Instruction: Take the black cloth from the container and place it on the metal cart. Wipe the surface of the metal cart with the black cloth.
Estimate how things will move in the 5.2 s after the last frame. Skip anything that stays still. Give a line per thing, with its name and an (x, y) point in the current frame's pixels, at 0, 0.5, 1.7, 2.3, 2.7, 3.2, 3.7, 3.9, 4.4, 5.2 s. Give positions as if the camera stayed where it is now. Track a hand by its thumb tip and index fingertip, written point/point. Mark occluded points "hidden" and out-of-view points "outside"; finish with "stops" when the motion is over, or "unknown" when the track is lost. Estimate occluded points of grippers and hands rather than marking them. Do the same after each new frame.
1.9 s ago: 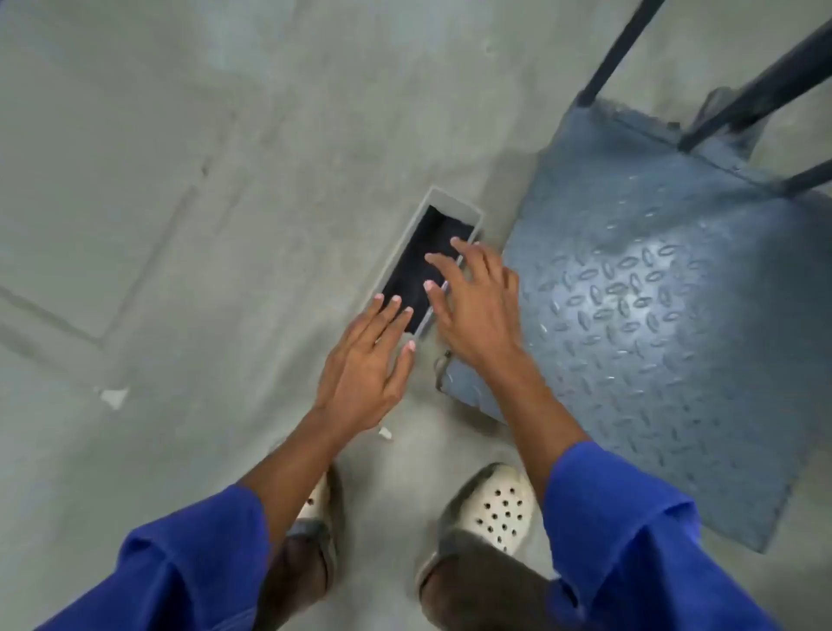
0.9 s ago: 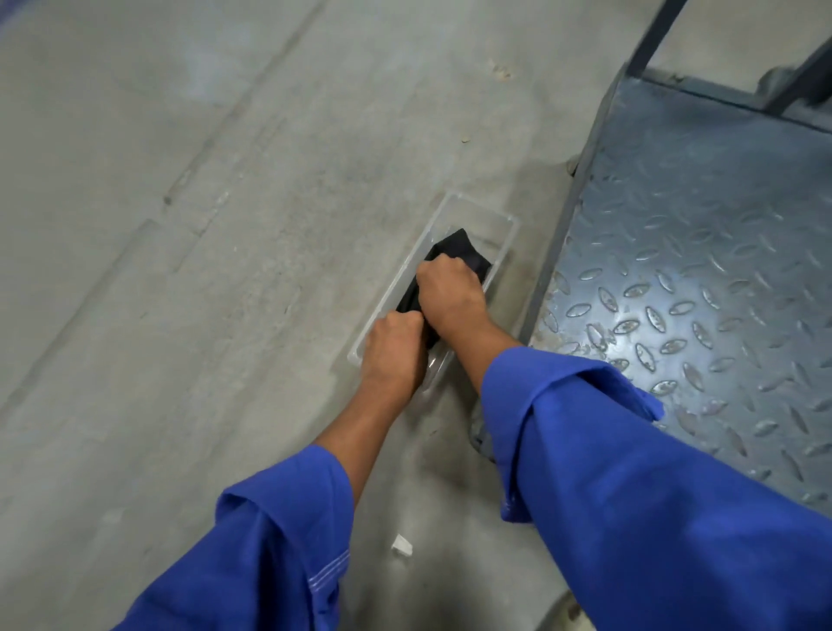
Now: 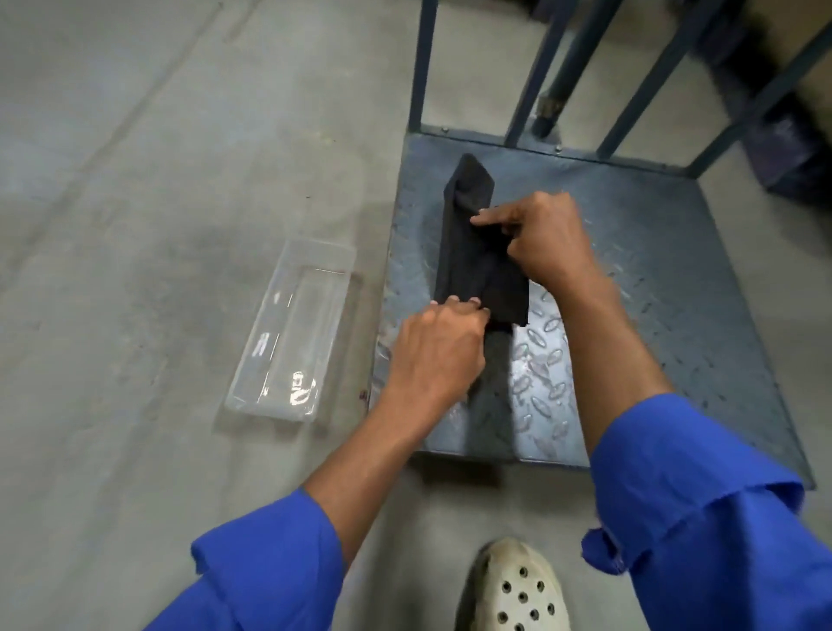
black cloth: (478, 247) (485, 255) (463, 241) (457, 221) (446, 216) (474, 193) (479, 233) (465, 209) (463, 202) (461, 245)
left hand: (461, 331)/(469, 319) (444, 333)/(415, 284) (445, 354)/(415, 296) (456, 346)/(410, 290) (465, 345)/(411, 290) (466, 347)/(411, 291) (468, 342)/(414, 289) (466, 348)/(414, 290) (467, 346)/(410, 292) (467, 346)/(414, 286)
right hand: (527, 239)/(479, 212) (465, 222)/(493, 188) (427, 214)/(437, 177) (421, 198)/(421, 161) (411, 201)/(398, 166) (443, 159)/(460, 132) (449, 198)/(470, 169) (436, 179)/(443, 147) (434, 166)/(453, 140) (423, 229)/(420, 188)

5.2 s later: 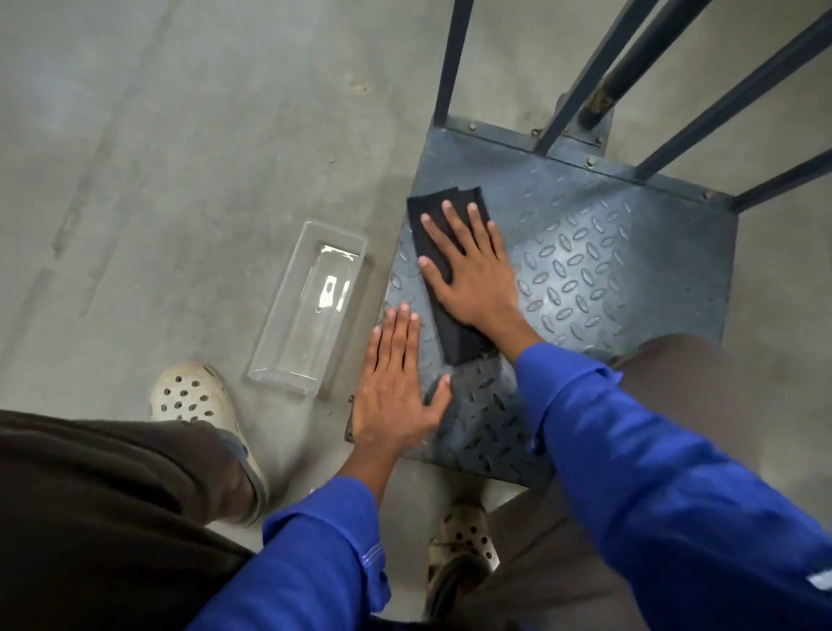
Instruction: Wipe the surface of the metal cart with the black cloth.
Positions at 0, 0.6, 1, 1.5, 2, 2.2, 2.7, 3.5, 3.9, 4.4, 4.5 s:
black cloth: (459, 273) (459, 235) (481, 282) (504, 246) (499, 258) (405, 316) (415, 319) (411, 335) (423, 340) (401, 388) (436, 405)
left hand: (444, 370)/(407, 310) (443, 368)/(406, 310) (430, 313)/(414, 265) (440, 207)/(453, 166) (431, 211)/(468, 174) (434, 192)/(472, 166) (450, 213)/(489, 189) (451, 218)/(489, 191) (442, 239)/(484, 214) (448, 274)/(493, 248) (455, 283)/(500, 257)
right hand: (424, 256)/(429, 210) (427, 216)/(431, 171) (450, 259)/(463, 215) (482, 210)/(513, 178) (483, 221)/(518, 195) (387, 281)/(414, 246) (397, 285)/(429, 252) (402, 295)/(437, 267) (417, 299)/(459, 278) (399, 351)/(440, 332) (440, 370)/(483, 357)

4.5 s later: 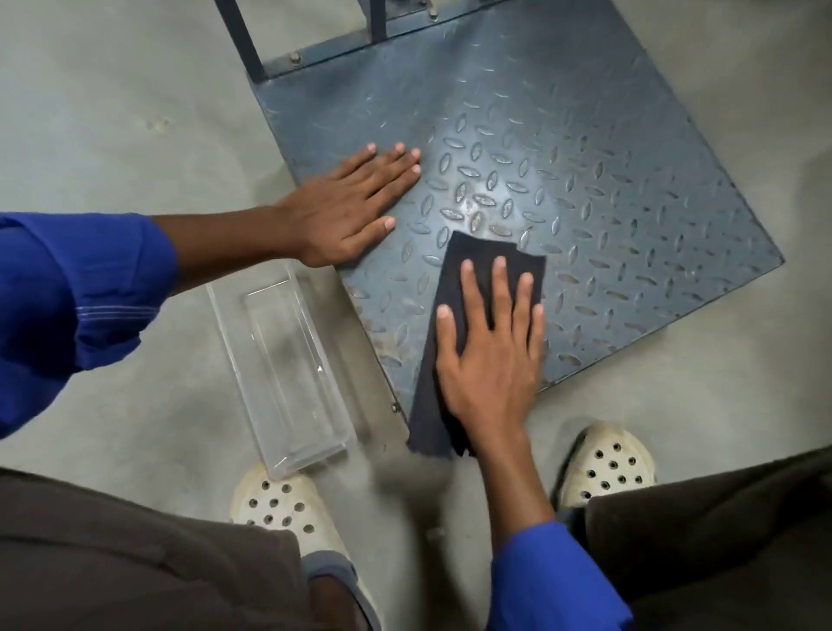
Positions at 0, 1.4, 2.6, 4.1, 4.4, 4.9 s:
black cloth: (476, 345) (569, 287) (533, 163) (452, 138) (544, 108) (511, 108)
left hand: (398, 214)/(419, 155) (426, 268)/(451, 184) (400, 151)/(375, 81) (384, 110)/(356, 56) (419, 102)/(407, 48) (440, 78)/(427, 27)
right hand: (452, 308)/(482, 262) (550, 248)/(587, 213) (506, 123)/(533, 83) (418, 112)/(414, 66) (511, 68)/(529, 31) (485, 76)/(478, 38)

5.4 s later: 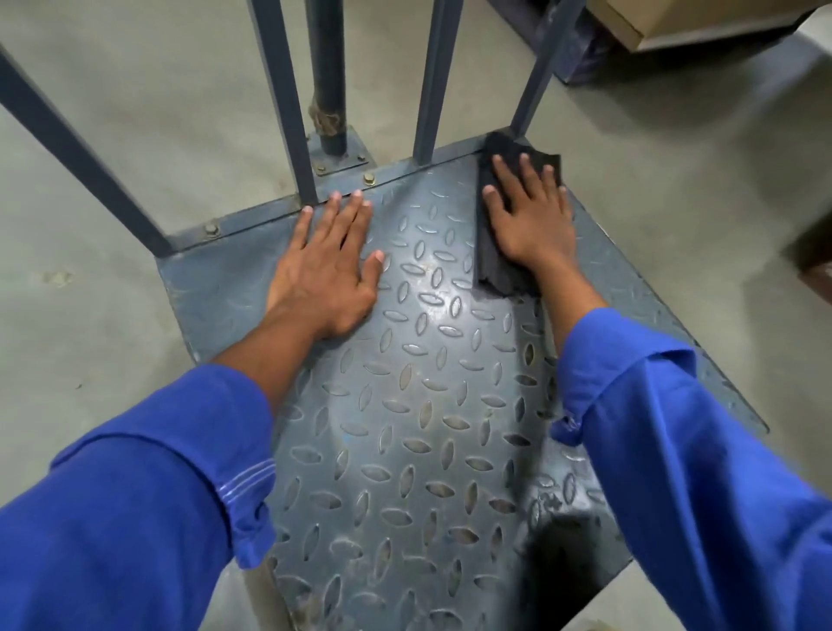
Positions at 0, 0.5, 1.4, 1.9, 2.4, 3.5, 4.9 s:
black cloth: (516, 215) (498, 221) (505, 310) (557, 354) (598, 335) (657, 410) (581, 317)
left hand: (379, 243)/(363, 189) (381, 243)/(363, 189) (428, 318)/(410, 257) (445, 338)/(425, 273) (466, 352)/(446, 285) (521, 387)/(500, 316) (466, 309)/(427, 251)
right hand: (492, 184)/(502, 152) (465, 191)/(475, 156) (472, 280)/(481, 236) (529, 319)/(544, 276) (579, 303)/(595, 267) (644, 371)/(669, 335) (568, 291)/(592, 259)

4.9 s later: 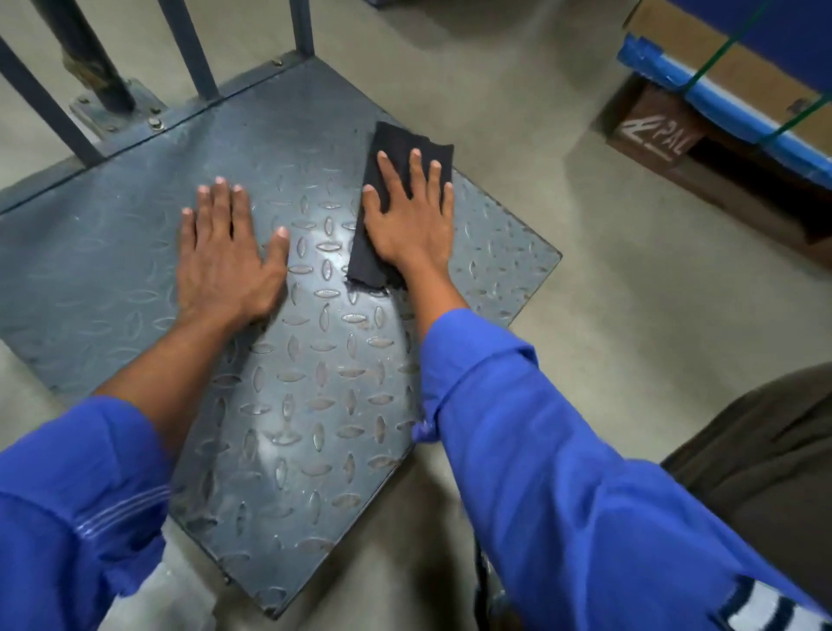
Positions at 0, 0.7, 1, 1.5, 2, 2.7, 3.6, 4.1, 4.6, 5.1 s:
black cloth: (399, 208) (426, 266) (357, 190) (337, 165) (280, 159) (340, 242) (388, 306) (447, 318) (497, 275) (504, 271)
left hand: (281, 223)/(229, 179) (294, 223)/(241, 175) (286, 214)/(240, 167) (264, 185)/(217, 142) (238, 186)/(190, 148) (203, 248)/(177, 201) (225, 291)/(197, 239) (309, 306)/(302, 251) (365, 300)/(356, 247) (391, 299)/(386, 246)
right hand: (375, 187)/(393, 154) (402, 234)/(432, 203) (328, 167)/(347, 134) (307, 141)/(323, 108) (236, 145)/(225, 108) (296, 222)/(298, 181) (357, 286)/(383, 245) (423, 295)/(459, 266) (474, 251)/(508, 228) (482, 246)/(513, 222)

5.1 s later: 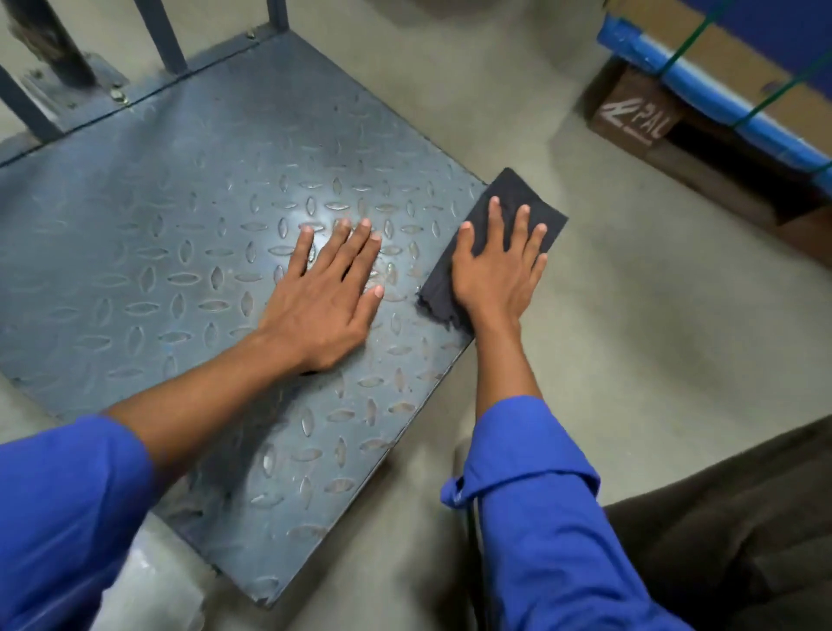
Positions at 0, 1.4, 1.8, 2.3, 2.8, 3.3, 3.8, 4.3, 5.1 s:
black cloth: (491, 251) (241, 501) (257, 412) (169, 313) (16, 285) (74, 315) (78, 331) (19, 333) (176, 226)
left hand: (379, 278)/(372, 226) (119, 323)/(110, 254) (61, 312)/(63, 251) (5, 325)/outside (223, 511)/(238, 435) (225, 495)/(229, 414) (226, 496)/(229, 414) (225, 497)/(234, 434) (224, 494)/(223, 413)
right hand: (469, 225)/(500, 201) (181, 503)/(199, 423) (197, 403)/(218, 335) (98, 309)/(98, 252) outside (22, 332)/outside (20, 356)/outside outside (105, 225)/(110, 171)

